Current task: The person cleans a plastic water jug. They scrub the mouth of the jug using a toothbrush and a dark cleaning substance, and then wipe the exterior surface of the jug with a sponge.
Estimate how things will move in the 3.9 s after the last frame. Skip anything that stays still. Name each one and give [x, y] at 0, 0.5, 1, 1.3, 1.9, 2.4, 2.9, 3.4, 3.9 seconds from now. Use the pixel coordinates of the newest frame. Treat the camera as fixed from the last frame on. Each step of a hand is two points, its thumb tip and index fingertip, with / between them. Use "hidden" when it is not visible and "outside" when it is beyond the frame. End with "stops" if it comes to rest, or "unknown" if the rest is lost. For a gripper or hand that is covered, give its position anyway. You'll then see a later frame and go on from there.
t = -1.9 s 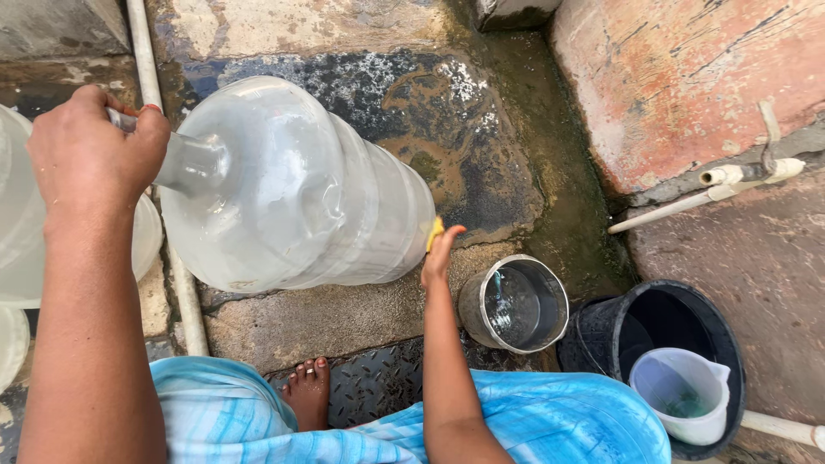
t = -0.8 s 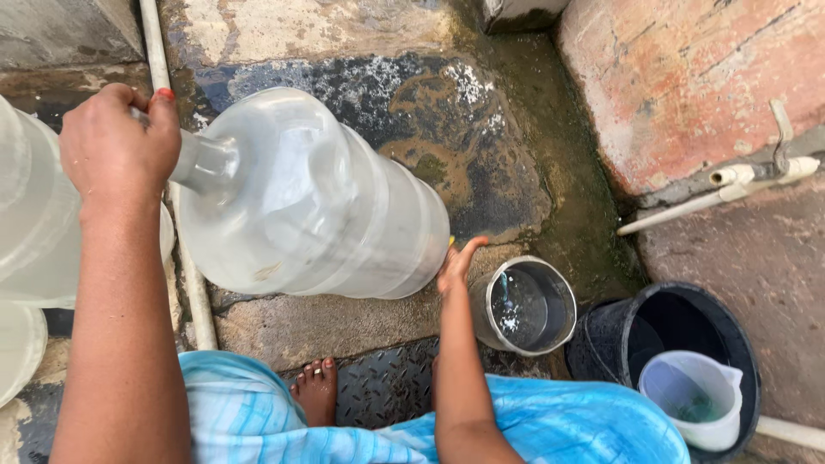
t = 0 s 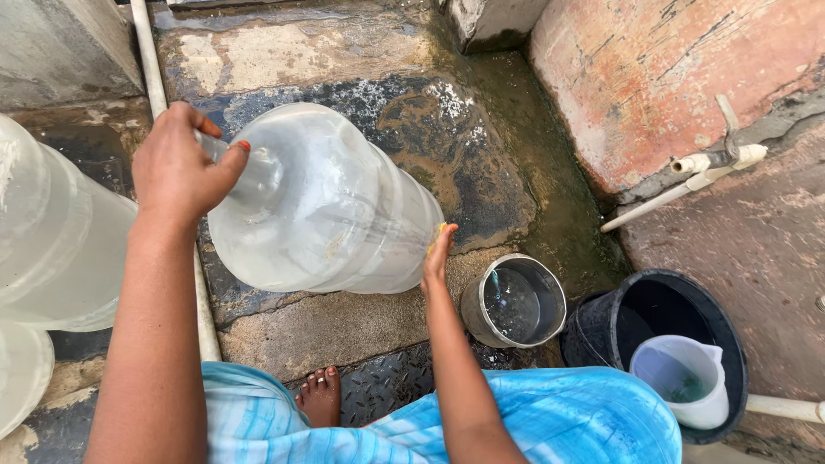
clear plastic water jug: [320, 204] [341, 199] [330, 204] [342, 201] [324, 190] [324, 190] [320, 180] [323, 186] [310, 173]
yellow sponge: [440, 231] [282, 258] [319, 184] [336, 222] [398, 186] [389, 199] [379, 212] [441, 247] [416, 188]
left hand: [243, 150]/[207, 137] [265, 137]/[230, 130] [284, 140]/[254, 129] [283, 146]/[251, 130] [250, 142]/[221, 132] [229, 144]/[206, 137] [225, 137]/[201, 130] [232, 141]/[202, 136] [210, 128]/[182, 119]
right hand: [457, 225]/[447, 222] [248, 324]/[257, 253] [267, 259]/[305, 184] [299, 292]/[322, 226] [402, 252]/[396, 193] [471, 247]/[434, 244] [387, 252]/[391, 204] [475, 235]/[443, 222] [413, 210]/[416, 178]

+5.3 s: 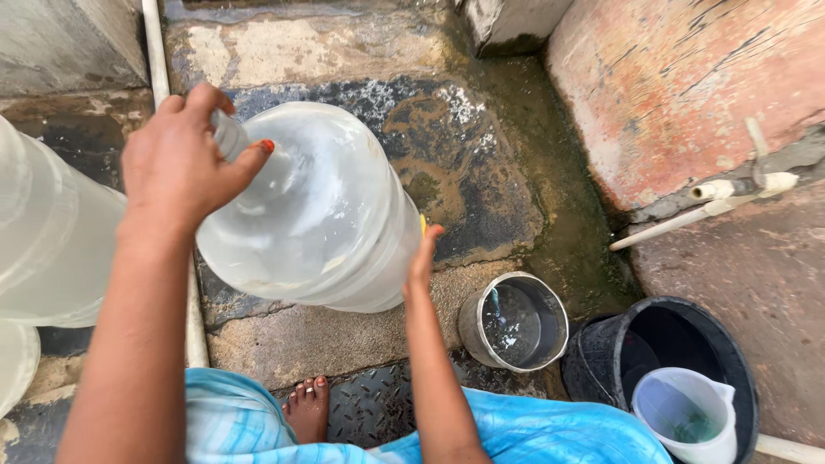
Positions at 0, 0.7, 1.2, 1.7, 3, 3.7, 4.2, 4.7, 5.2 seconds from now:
clear plastic water jug: [316, 206] [314, 227] [305, 240] [297, 249] [317, 212] [309, 204] [301, 190] stops
yellow sponge: [423, 226] [394, 178] [375, 155] [333, 185] [422, 236] [422, 224] [384, 196] [421, 266] [367, 218]
left hand: [265, 151]/[220, 111] [264, 153]/[204, 125] [284, 170]/[226, 133] [291, 168]/[242, 142] [225, 158]/[197, 143] [212, 146]/[190, 130] [201, 131]/[171, 120] [181, 140]/[152, 121] [200, 142]/[168, 131]
right hand: [447, 232]/[429, 229] [417, 230]/[406, 180] [380, 175]/[387, 149] [293, 251]/[339, 178] [423, 253]/[427, 224] [447, 225]/[427, 211] [376, 241]/[390, 199] [458, 240]/[418, 239] [340, 261]/[373, 216]

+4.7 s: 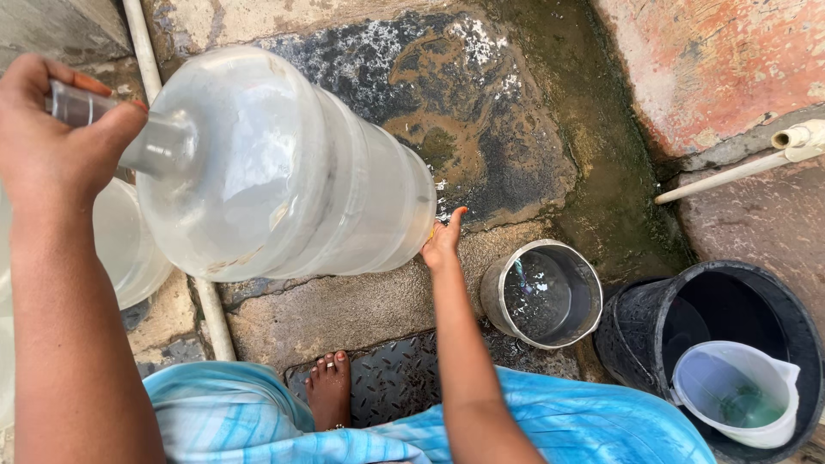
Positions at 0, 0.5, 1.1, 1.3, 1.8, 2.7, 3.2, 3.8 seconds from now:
clear plastic water jug: [276, 170] [279, 163] [287, 173] [286, 183] [271, 207] [309, 245] [320, 222] [277, 209]
yellow sponge: [431, 235] [354, 192] [437, 238] [437, 195] [397, 191] [354, 142] [361, 248] [320, 212]
left hand: [125, 113]/[85, 92] [153, 114]/[113, 103] [155, 99]/[85, 90] [164, 133]/[72, 111] [166, 150]/[98, 119] [322, 173]/[270, 136] [285, 162]/[245, 136] [166, 166]/[126, 158]
right hand: [471, 206]/[427, 205] [324, 245]/[363, 188] [476, 220]/[429, 219] [458, 191]/[433, 180] [393, 209]/[402, 175] [343, 182]/[367, 118] [338, 313]/[367, 242] [322, 296]/[333, 209]

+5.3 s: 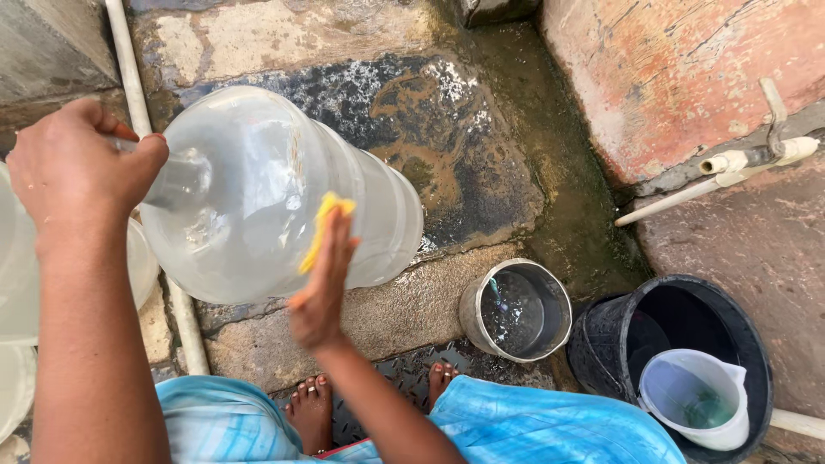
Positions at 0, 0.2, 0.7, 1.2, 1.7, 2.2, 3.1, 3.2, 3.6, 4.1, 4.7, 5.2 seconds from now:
clear plastic water jug: [273, 200] [290, 183] [329, 193] [305, 208] [284, 192] [286, 197] [272, 170] [265, 170] [268, 210] [266, 256] [288, 243] [275, 228]
yellow sponge: [325, 228] [389, 231] [432, 252] [377, 168] [386, 190] [428, 230] [397, 168] [359, 169] [337, 140] [309, 250] [394, 200] [328, 203]
left hand: [151, 148]/[120, 146] [207, 151]/[161, 120] [279, 137]/[228, 115] [225, 136]/[177, 128] [184, 113]/[143, 107] [186, 113]/[142, 109] [237, 113]/[168, 80] [223, 108]/[149, 80] [260, 162]/[214, 128] [250, 167]/[238, 153] [166, 154]/[155, 143] [142, 133]/[133, 128]
right hand: [317, 285]/[343, 219] [361, 251]/[403, 221] [469, 239]/[431, 243] [413, 213]/[392, 159] [409, 228]/[397, 181] [437, 233]/[436, 218] [441, 171]/[402, 154] [385, 202]/[374, 160] [334, 167]/[338, 135] [299, 294]/[314, 254] [402, 231]/[402, 185] [333, 272]/[354, 196]

